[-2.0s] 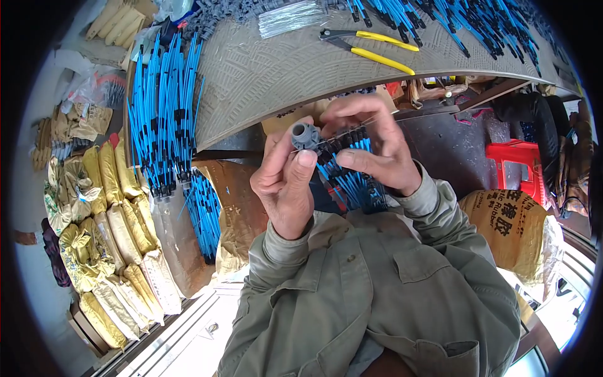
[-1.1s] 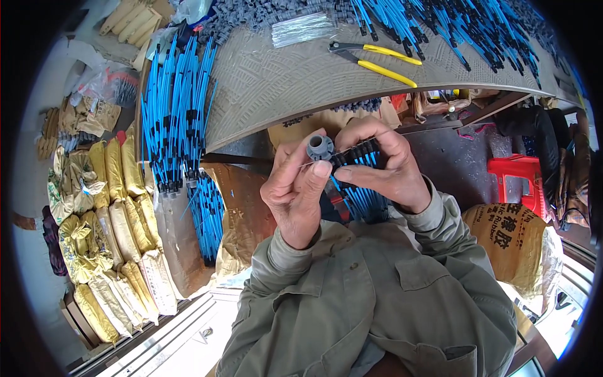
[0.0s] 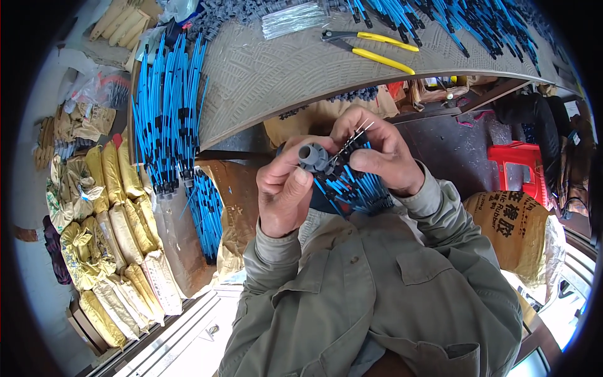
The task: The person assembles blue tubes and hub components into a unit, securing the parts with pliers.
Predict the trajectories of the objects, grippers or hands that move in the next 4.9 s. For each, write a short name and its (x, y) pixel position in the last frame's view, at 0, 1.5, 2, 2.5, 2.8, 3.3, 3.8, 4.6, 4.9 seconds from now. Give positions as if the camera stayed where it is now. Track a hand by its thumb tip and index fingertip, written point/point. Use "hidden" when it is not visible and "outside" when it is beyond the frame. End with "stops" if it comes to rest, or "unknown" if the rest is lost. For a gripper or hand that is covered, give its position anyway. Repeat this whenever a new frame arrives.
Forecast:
blue rib bundle with gray hubs: (341, 173) (334, 184) (343, 198) (351, 147) (329, 150) (322, 148) (321, 146) (315, 154) (313, 162)
left hand: (305, 178)/(320, 142) (300, 192)/(318, 160) (310, 208)/(327, 175) (344, 167)/(332, 119) (318, 161)/(304, 125) (299, 155)/(296, 119) (300, 160)/(296, 121) (304, 162)/(299, 135) (309, 167)/(301, 143)
right hand: (347, 164)/(342, 138) (338, 188)/(337, 179) (346, 198)/(336, 188) (339, 164)/(353, 143) (336, 164)/(344, 148) (323, 162)/(327, 145) (322, 156)/(322, 136) (340, 161)/(321, 142) (339, 171)/(320, 157)

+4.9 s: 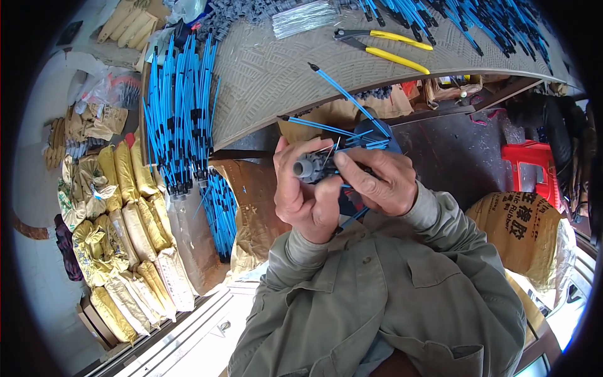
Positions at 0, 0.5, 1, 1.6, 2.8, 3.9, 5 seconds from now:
blue rib bundle with gray hubs: (330, 164) (318, 168) (325, 168) (327, 166) (273, 237) (255, 195) (261, 205)
yellow-handled pliers: (375, 43) (375, 43) (375, 43) (375, 43) (375, 43) (289, 140) (290, 144)
left hand: (326, 170)/(317, 145) (300, 173)/(303, 142) (304, 173)/(308, 138) (302, 170)/(310, 140) (261, 241)/(232, 240) (282, 182)/(258, 174) (284, 199)/(259, 187)
right hand: (355, 172)/(337, 160) (333, 183)/(328, 160) (343, 172)/(329, 152) (346, 154)/(325, 148) (396, 102)/(392, 83) (282, 194)/(273, 171) (311, 112)/(270, 113)

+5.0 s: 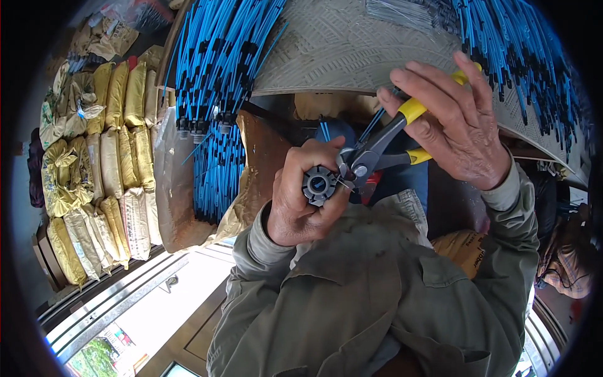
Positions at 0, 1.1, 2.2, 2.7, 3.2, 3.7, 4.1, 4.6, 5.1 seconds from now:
blue rib bundle with gray hubs: (320, 181) (313, 176) (312, 185) (302, 185) (307, 179) (321, 203) (310, 204) (308, 196) (311, 183)
yellow-handled pliers: (407, 137) (405, 130) (409, 161) (388, 148) (389, 150) (406, 211) (404, 218) (403, 207) (405, 187)
left hand: (344, 182)/(332, 162) (336, 176)/(322, 160) (333, 186)/(322, 167) (327, 180)/(311, 166) (331, 182)/(312, 163) (356, 244)/(362, 185) (341, 254)/(355, 189) (337, 242)/(347, 175) (339, 240)/(342, 163)
right hand: (414, 110)/(398, 94) (391, 101)/(371, 85) (426, 170)/(424, 147) (394, 100)/(395, 107) (389, 131)/(392, 125) (443, 240)/(421, 222) (444, 251)/(404, 203) (434, 221)/(400, 179) (439, 211)/(404, 169)

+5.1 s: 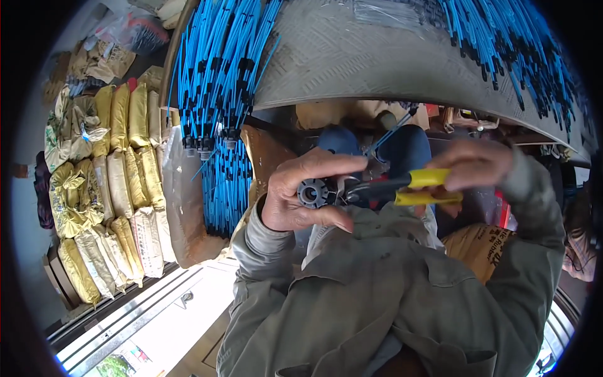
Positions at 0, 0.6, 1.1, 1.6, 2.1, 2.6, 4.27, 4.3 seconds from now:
blue rib bundle with gray hubs: (318, 190) (315, 184) (308, 184) (320, 183) (357, 184) (392, 187) (312, 200) (314, 199)
yellow-handled pliers: (407, 188) (398, 160) (387, 154) (399, 148) (382, 137) (417, 138) (401, 166) (399, 168)
left hand: (348, 243)/(346, 170) (362, 215)/(336, 154) (359, 205)/(330, 150) (367, 207)/(341, 150) (386, 246)/(332, 136) (322, 275)/(279, 202) (352, 198)/(331, 189) (353, 197)/(331, 188)
right hand: (443, 207)/(406, 171) (428, 168)/(413, 140) (410, 162)/(408, 138) (423, 154)/(428, 137) (370, 175)/(365, 166) (400, 175)/(393, 168) (396, 132)/(396, 128) (393, 130)/(394, 128)

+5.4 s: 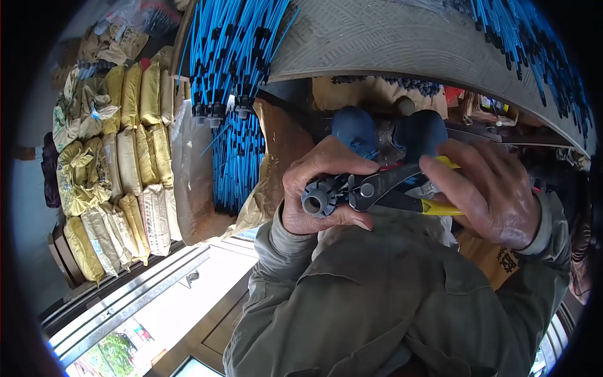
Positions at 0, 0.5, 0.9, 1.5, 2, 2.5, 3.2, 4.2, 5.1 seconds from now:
blue rib bundle with gray hubs: (330, 194) (328, 181) (332, 180) (319, 170) (321, 167) (319, 166) (312, 156) (351, 182) (348, 179)
yellow-handled pliers: (422, 187) (425, 179) (425, 183) (409, 157) (422, 154) (411, 165) (382, 165) (452, 171) (414, 43)
left hand: (369, 239)/(369, 173) (367, 231)/(367, 161) (365, 230)/(367, 160) (367, 209)/(351, 145) (358, 206)/(343, 143) (355, 216)/(339, 147) (353, 208)/(337, 139) (361, 231)/(370, 164) (220, 145)/(244, 120)
right hand: (441, 210)/(432, 162) (454, 169)/(452, 135) (464, 221)/(442, 185) (438, 168)/(435, 144) (439, 184)/(448, 154) (420, 191)/(425, 166) (388, 178)/(389, 164) (486, 188)/(473, 159) (386, 187)/(360, 137)

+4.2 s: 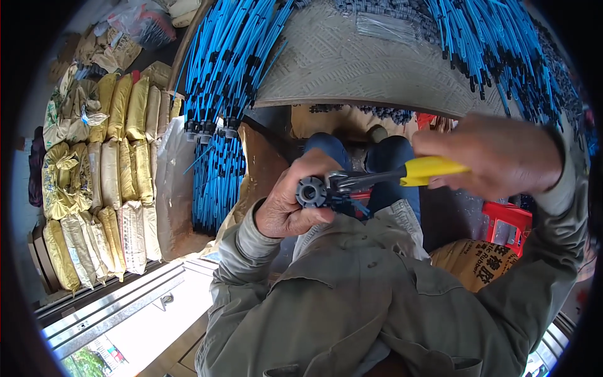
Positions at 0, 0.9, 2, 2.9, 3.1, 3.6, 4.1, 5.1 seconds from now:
blue rib bundle with gray hubs: (322, 192) (321, 195) (355, 203) (353, 214) (352, 213) (353, 217) (341, 198) (333, 200)
yellow-handled pliers: (405, 174) (379, 76) stops
left hand: (332, 234)/(338, 177) (206, 164)/(230, 143) (324, 213)/(335, 183) (311, 177)/(313, 179) (347, 199)/(349, 186) (349, 206)/(353, 194) (324, 182)/(329, 178) (326, 217)/(332, 194)
right hand: (441, 190)/(426, 167) (353, 197)/(330, 156) (347, 196)/(339, 192) (385, 226)/(395, 225) (364, 207)/(377, 213) (364, 207)/(374, 214) (334, 183)/(344, 181) (358, 200)/(334, 158)

